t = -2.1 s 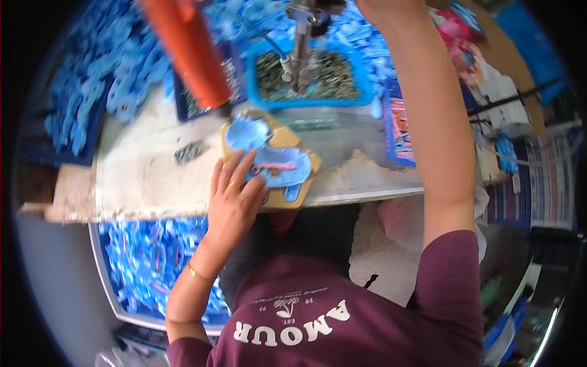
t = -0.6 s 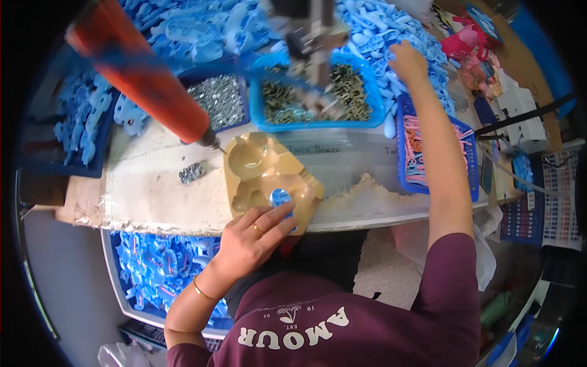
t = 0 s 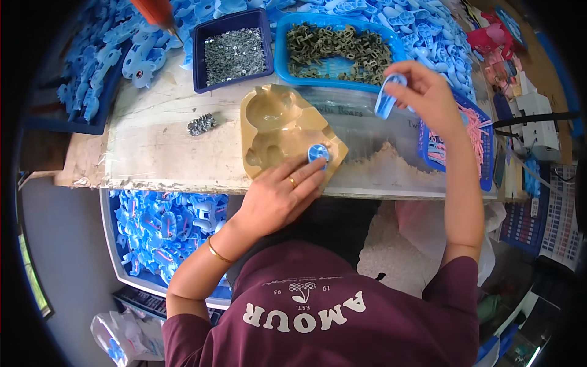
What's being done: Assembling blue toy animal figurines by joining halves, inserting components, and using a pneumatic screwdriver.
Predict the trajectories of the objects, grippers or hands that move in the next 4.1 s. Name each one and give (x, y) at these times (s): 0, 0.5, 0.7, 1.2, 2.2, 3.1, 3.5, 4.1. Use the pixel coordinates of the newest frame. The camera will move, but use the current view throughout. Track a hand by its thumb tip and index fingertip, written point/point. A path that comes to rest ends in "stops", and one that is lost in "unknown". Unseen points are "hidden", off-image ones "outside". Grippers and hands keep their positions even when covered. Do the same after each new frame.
small blue toy leg: (318, 155) (316, 155) (313, 157) (308, 158) (317, 158) (315, 161) (316, 158) (313, 179)
small blue toy leg: (389, 96) (430, 162) (469, 189) hidden hidden hidden hidden hidden
small blue toy leg: hidden hidden hidden hidden hidden hidden (445, 31) (370, 126)
left hand: (312, 193)/(322, 179) (297, 184)/(310, 171) (292, 185)/(307, 173) (287, 185)/(301, 172) (299, 193)/(316, 176) (298, 192)/(316, 177) (301, 193)/(317, 175) (305, 210)/(321, 197)
right hand: (387, 87)/(383, 73) (436, 161)/(434, 151) (475, 190)/(473, 181) (526, 189)/(523, 192) (448, 50)/(442, 45) (429, 32)/(432, 21) (455, 39)/(452, 29) (372, 118)/(367, 98)

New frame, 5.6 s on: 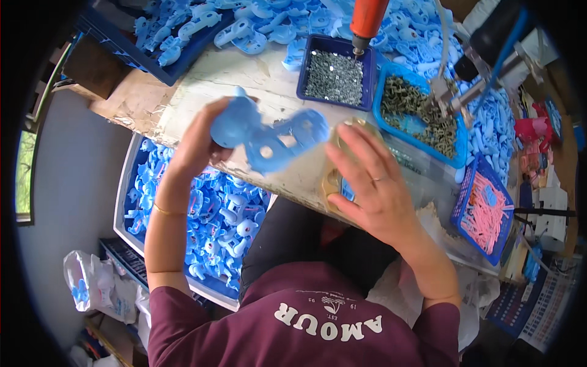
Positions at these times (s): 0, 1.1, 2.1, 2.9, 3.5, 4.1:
blue toy animal body half: (266, 136) (366, 173) (359, 167) stops
small olive plastic link: hidden hidden (439, 126) (399, 172) hidden hidden
left hand: (221, 100)/(253, 104) (363, 203)/(382, 169) (362, 203)/(379, 172) (394, 185)/(411, 156) (372, 177)/(380, 170) (367, 154)/(366, 154)
right hand: (339, 193)/(329, 150) (379, 210)/(392, 175) (440, 125)/(441, 120) (407, 174)/(406, 168) (480, 226)/(479, 219) (472, 200)/(471, 191)

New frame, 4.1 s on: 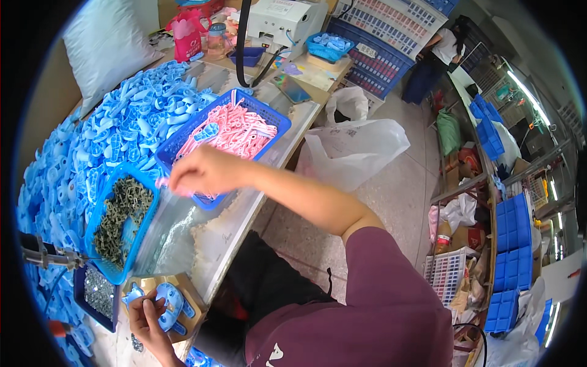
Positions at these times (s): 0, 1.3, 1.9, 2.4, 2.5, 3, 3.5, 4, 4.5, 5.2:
orange electric screwdriver: hidden hidden hidden hidden hidden hidden (57, 309) (59, 290) (70, 278) (81, 261)
small olive plastic link: hidden (169, 299) (163, 308) stops
pink plastic rod: (172, 185) (167, 296) (163, 315) (163, 316) (164, 317) (167, 305) (164, 306) (153, 323) stops
left hand: (144, 300)/(147, 296) (155, 296)/(165, 295) (148, 308)/(156, 304) (147, 326)/(142, 322) (152, 325)/(145, 321) (181, 323)/(167, 314) (181, 323)/(167, 314) (112, 316)/(110, 317) (111, 287)/(110, 290) (148, 297)/(143, 297)
right hand: (181, 192)/(174, 190) (177, 291)/(178, 288) (173, 305)/(165, 304) (170, 309)/(167, 304) (170, 309)/(167, 304) (177, 292)/(173, 290) (173, 293)/(172, 286) unknown

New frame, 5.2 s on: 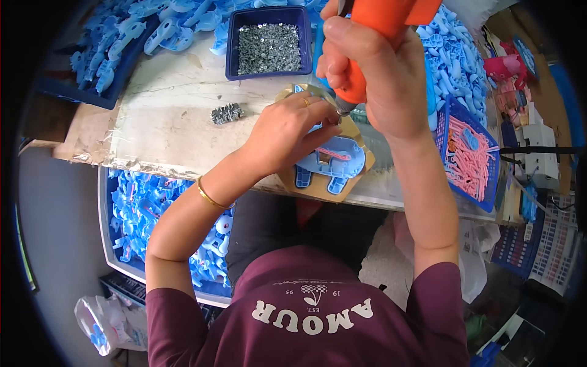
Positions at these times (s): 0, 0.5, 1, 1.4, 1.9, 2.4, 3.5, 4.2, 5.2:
orange electric screwdriver: (378, 32) (412, 61) (409, 77) (396, 70) (270, 14) stops
black and silver pneumatic screwdriver: (373, 27) (373, 27) (373, 27) (373, 27) (373, 27) (392, 45) (374, 34) stops
small blue toy leg: (337, 184) (337, 184) (337, 184) (337, 184) (337, 184) (337, 184) (283, 236) hidden hidden
small blue toy leg: (303, 178) hidden hidden hidden hidden hidden (256, 215) hidden hidden
blue toy animal body half: (323, 147) (323, 147) (323, 147) (323, 147) (323, 147) (323, 147) (300, 177) hidden hidden
pink plastic rod: (333, 154) (333, 154) (333, 154) (333, 154) (333, 154) (333, 154) (298, 190) hidden hidden
small blue toy leg: hidden hidden hidden hidden hidden hidden hidden (464, 83) (350, 169)
left hand: (333, 129)/(331, 122) (338, 162)/(334, 138) (334, 173)/(330, 154) (334, 172)/(332, 153) (318, 179)/(325, 155) (318, 179)/(322, 153) (236, 213)/(232, 204) (269, 202)/(277, 178) (329, 197)/(338, 187)
right hand: (324, 15)/(325, 16) (345, 91)/(344, 64) (357, 102)/(355, 88) (351, 95)/(352, 80) unknown

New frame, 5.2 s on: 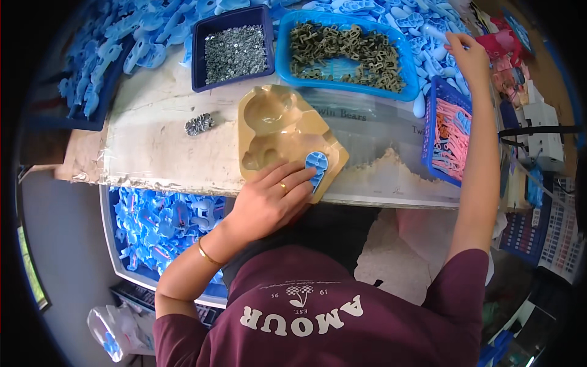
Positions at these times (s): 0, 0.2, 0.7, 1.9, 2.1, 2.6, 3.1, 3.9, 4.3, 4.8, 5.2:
small blue toy leg: (316, 169) (308, 169) (307, 186) stops
small blue toy leg: (436, 34) (330, 124) (271, 171) (272, 182) stops
blue toy animal body half: hidden hidden hidden (178, 96) (245, 125) (287, 139) (288, 139) (283, 137) stops
small olive plastic link: hidden hidden hidden hidden hidden hidden hidden hidden (382, 69) (294, 135) (282, 141)
left hand: (304, 198)/(311, 187) (297, 202)/(303, 191) (205, 165)/(206, 155) (181, 138)/(172, 135) (287, 197)/(290, 188) (282, 184)/(268, 137) (299, 176)/(291, 128) unknown
right hand: (445, 39)/(447, 36) (337, 110)/(333, 101) (275, 162)/(269, 150) (264, 136)/(259, 127) (283, 146)/(277, 134) (318, 146)/(316, 128) (321, 180)/(318, 140) (374, 69)/(367, 67) (381, 63)/(379, 66) (392, 138)/(392, 132) (475, 167)/(473, 155)

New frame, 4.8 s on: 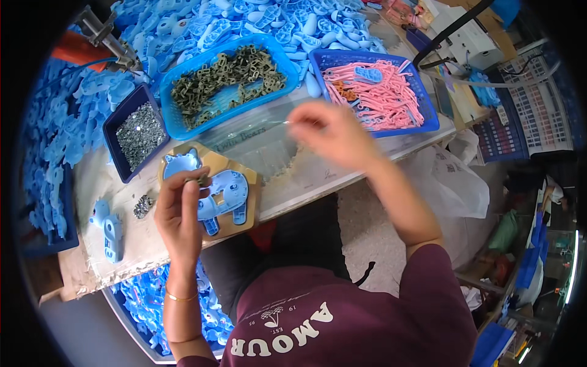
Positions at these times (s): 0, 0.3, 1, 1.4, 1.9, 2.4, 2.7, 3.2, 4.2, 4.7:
small olive plastic link: (202, 181) (198, 190) (225, 190) (223, 186) (222, 196) (199, 200) (199, 194) (197, 197) (202, 198) hidden
pink plastic rod: hidden hidden (310, 124) (244, 171) (234, 195) (207, 204) (206, 198) (204, 201) (216, 191) (222, 192)
left hand: (191, 183)/(197, 174) (188, 194)/(194, 185) (213, 184)/(216, 185) (210, 178)/(217, 185) (213, 191)/(220, 197) (156, 203)/(164, 195) (171, 206)/(173, 200) (186, 208)/(183, 200) (216, 221)/(206, 209) (214, 220)/(205, 207)
right hand: (293, 132)/(292, 127) (409, 107)/(400, 98) (316, 115)/(319, 108) (241, 174)/(243, 166) (242, 197)/(225, 187) (213, 203)/(209, 197) (210, 200)/(210, 193) (214, 197)/(213, 192) (233, 187)/(234, 183) (141, 168)/(116, 140)

